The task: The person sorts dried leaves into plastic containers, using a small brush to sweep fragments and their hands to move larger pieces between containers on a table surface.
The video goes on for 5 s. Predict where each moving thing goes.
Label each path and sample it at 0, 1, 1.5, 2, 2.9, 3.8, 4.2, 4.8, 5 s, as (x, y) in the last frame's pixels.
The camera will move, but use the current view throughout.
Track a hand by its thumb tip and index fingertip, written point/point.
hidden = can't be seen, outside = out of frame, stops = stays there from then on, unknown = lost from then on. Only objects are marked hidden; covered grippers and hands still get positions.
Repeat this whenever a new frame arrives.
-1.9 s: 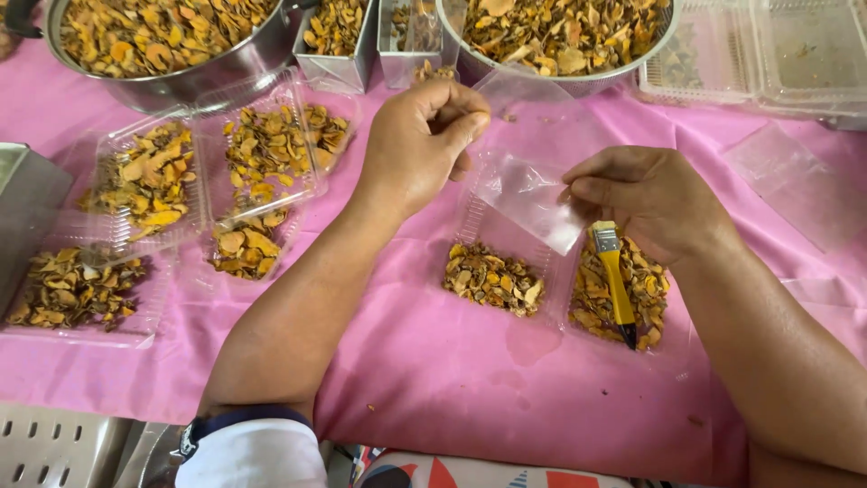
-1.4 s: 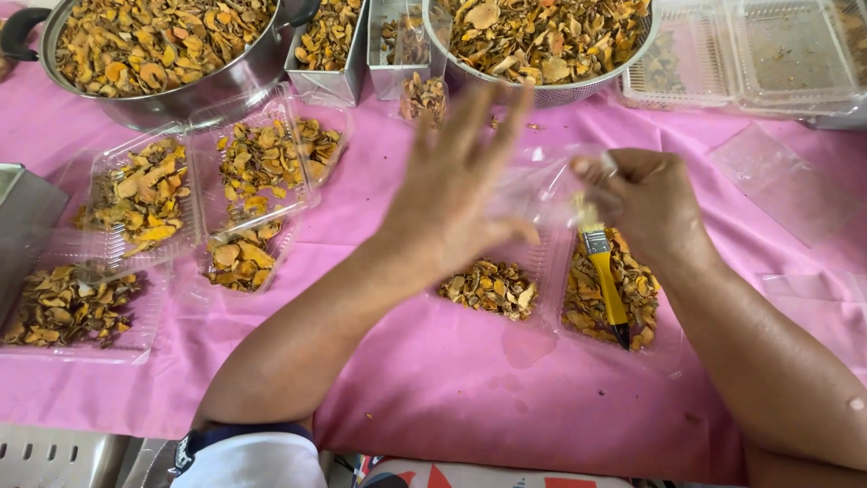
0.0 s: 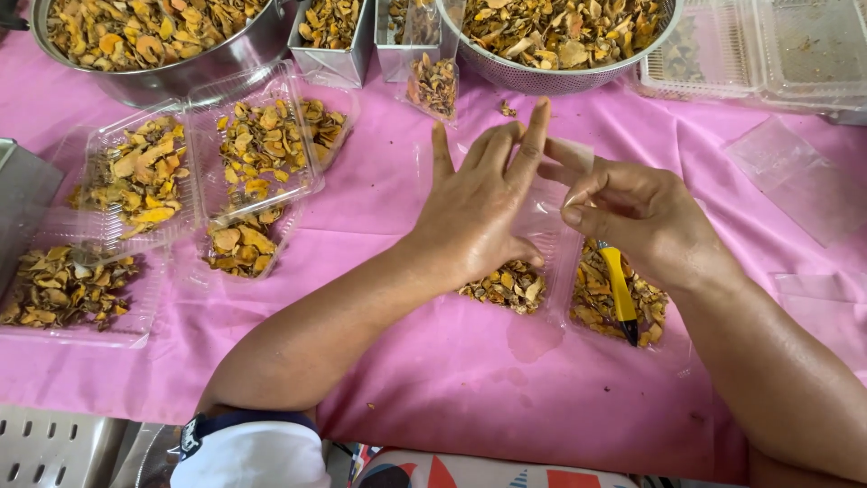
small clear plastic bag: (535, 190) (516, 207) (511, 197) (484, 189) (470, 205) (478, 205) (463, 206) (457, 201) (446, 191)
bunch of dried yellow-brown slices: (507, 286) (507, 286) (507, 286) (507, 286) (479, 276) (510, 183) (474, 164) (412, 233) (390, 223)
left hand: (547, 264)/(540, 107) (520, 292)/(538, 109) (506, 281)/(542, 117) (474, 246)/(509, 97) (440, 260)/(485, 141) (468, 260)/(500, 141) (490, 250)/(501, 124) (466, 243)/(486, 96) (451, 227)/(469, 88)
right hand: (569, 216)/(565, 206) (549, 255)/(515, 222) (541, 247)/(509, 229) (572, 200)/(563, 192) (517, 289)/(492, 270) (509, 205)/(500, 174) (492, 174)/(489, 145) (490, 189)/(484, 182) (482, 192)/(476, 170)

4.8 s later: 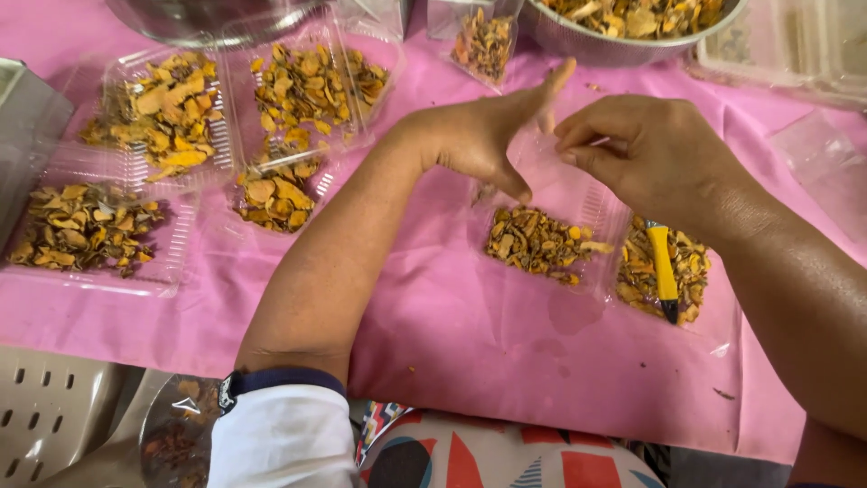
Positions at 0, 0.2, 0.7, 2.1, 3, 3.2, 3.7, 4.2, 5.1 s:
small clear plastic bag: (522, 165) (507, 155) (503, 152) (508, 166) (502, 162) (508, 143) (513, 151) (529, 156) (530, 156)
bunch of dried yellow-brown slices: (484, 194) (462, 181) (442, 185) (442, 185) (471, 185) (495, 170) (493, 173) (502, 172) (502, 175)
left hand: (523, 211)/(562, 56) (508, 193)/(549, 45) (486, 207)/(531, 88) (506, 204)/(532, 145) (517, 193)/(555, 133) (497, 197)/(535, 90) (483, 192)/(530, 129) (492, 198)/(540, 133) (500, 208)/(540, 121)
right hand: (566, 154)/(559, 147) (565, 156)/(561, 132) (543, 267)/(516, 236) (553, 170)/(542, 156) (541, 140)/(519, 138) (543, 126)/(529, 130) (606, 224)/(597, 211) (548, 238)/(525, 220) (607, 143)/(577, 118)

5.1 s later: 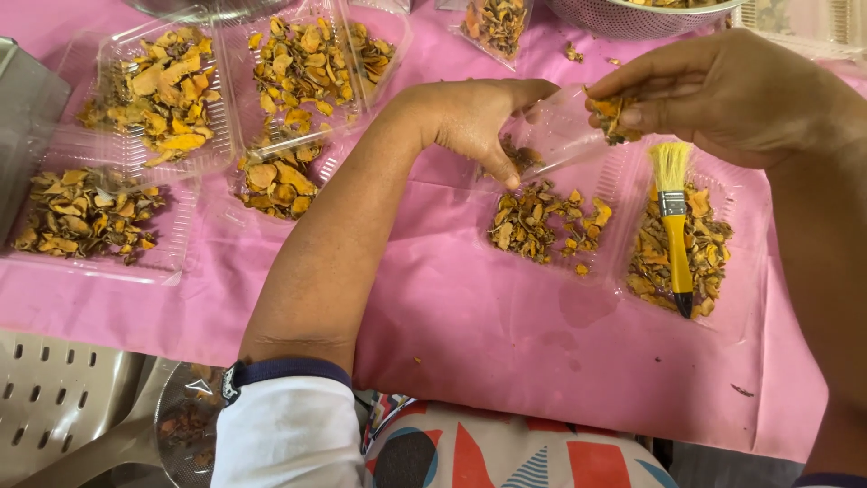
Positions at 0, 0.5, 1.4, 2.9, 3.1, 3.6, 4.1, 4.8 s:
small clear plastic bag: (545, 136) (536, 144) (536, 133) (537, 141) (534, 141) (539, 139) (529, 140) (531, 156)
bunch of dried yellow-brown slices: (515, 157) (503, 171) (501, 157) (500, 163) (500, 161) (503, 160) (517, 156) (500, 176)
left hand: (512, 192)/(557, 97) (519, 187)/(554, 111) (501, 177)/(554, 66) (494, 189)/(560, 84) (499, 196)/(557, 84) (501, 194)/(561, 87) (502, 177)/(559, 110) (512, 181)/(558, 116)
right hand: (630, 121)/(598, 93) (582, 126)/(580, 99) (600, 105)/(595, 87) (570, 217)/(551, 211) (616, 189)/(600, 174) (598, 111)/(581, 109) (564, 126)/(553, 106) (661, 136)/(668, 99)

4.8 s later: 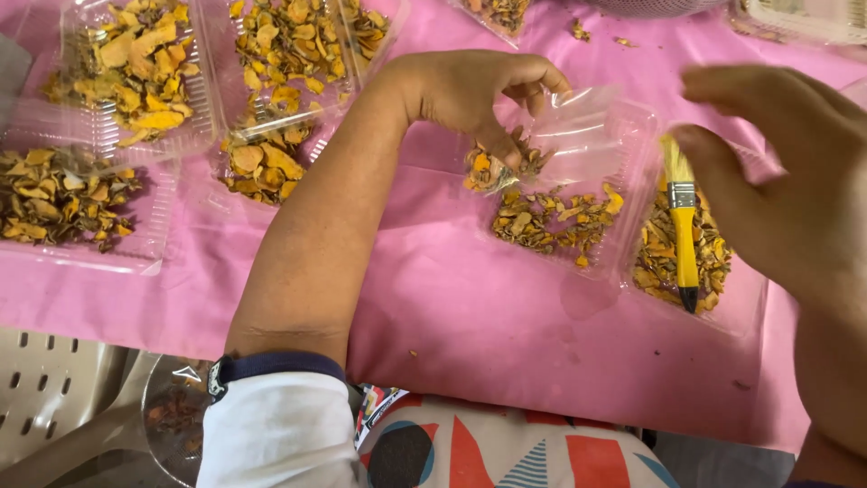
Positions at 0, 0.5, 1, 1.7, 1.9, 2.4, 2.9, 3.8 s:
small clear plastic bag: (535, 142) (527, 138) (526, 127) (527, 117) (526, 115) (532, 119) (532, 126) (533, 113)
bunch of dried yellow-brown slices: (501, 163) (489, 158) (495, 150) (500, 142) (500, 143) (499, 143) (495, 150) (523, 147)
left hand: (515, 168)/(565, 99) (534, 102)/(545, 101) (539, 86)/(547, 85) (541, 80)/(551, 77) (545, 79)/(552, 75) (551, 81)/(557, 79) (553, 103)/(558, 100) (549, 61)/(555, 60)
right hand: (678, 124)/(689, 83) (595, 239)/(596, 223) (531, 236)/(501, 211) (538, 226)/(511, 225) (554, 220)/(532, 201) (653, 123)/(652, 79) (624, 106)/(604, 80) (581, 99)/(567, 89)

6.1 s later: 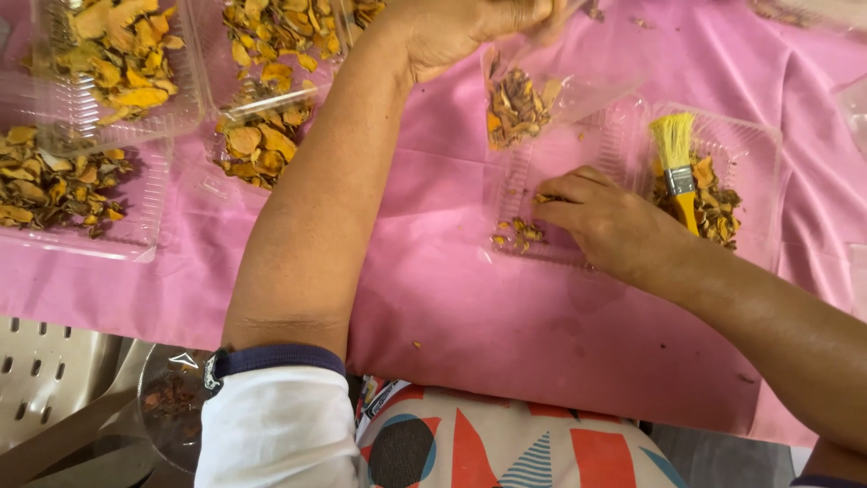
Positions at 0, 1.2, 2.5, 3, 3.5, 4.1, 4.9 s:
small clear plastic bag: (539, 79) (535, 75) hidden (548, 62) (549, 63) (558, 70) (562, 81)
bunch of dried yellow-brown slices: (520, 107) (521, 109) hidden (548, 66) (541, 76) (549, 98) (552, 108)
left hand: (554, 1)/(554, 11) (555, 20)/(554, 28) unknown
right hand: (548, 216)/(531, 215) (610, 34)/(610, 8) (573, 258)/(535, 201) (601, 244)/(581, 218) (577, 238)/(534, 231) (673, 65)/(693, 22) (632, 119)/(606, 134)

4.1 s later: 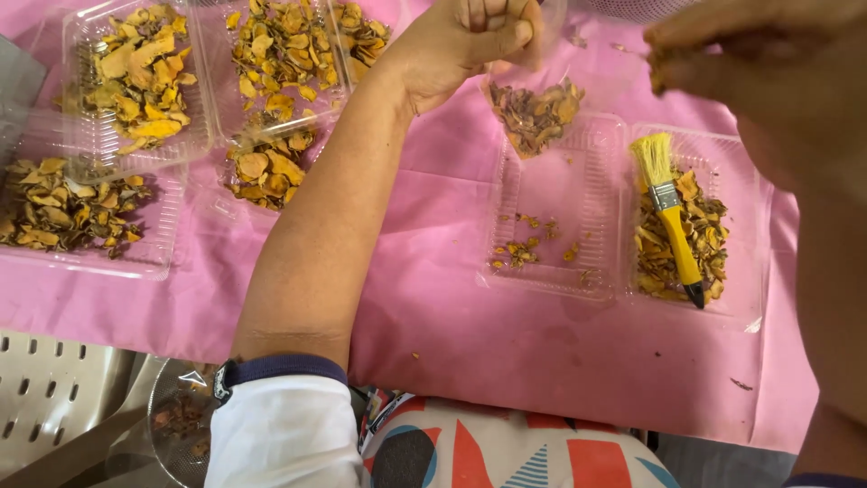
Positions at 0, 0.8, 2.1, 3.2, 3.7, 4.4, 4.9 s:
small clear plastic bag: (542, 88) (547, 98) (556, 103) (552, 92) (556, 93) (559, 108) (560, 108)
left hand: (535, 33)/(537, 50) (538, 47)/(540, 54) (538, 50)/(541, 54) (546, 48)/(547, 60) (550, 47)/(546, 58) (537, 51)/(541, 50) (536, 47)/(533, 49)
right hand: (648, 80)/(663, 41) (611, 131)/(588, 145) (575, 260)/(532, 252) (614, 40)/(589, 38) (619, 23)/(600, 24) (647, 230)/(610, 222) (615, 268)/(558, 261)

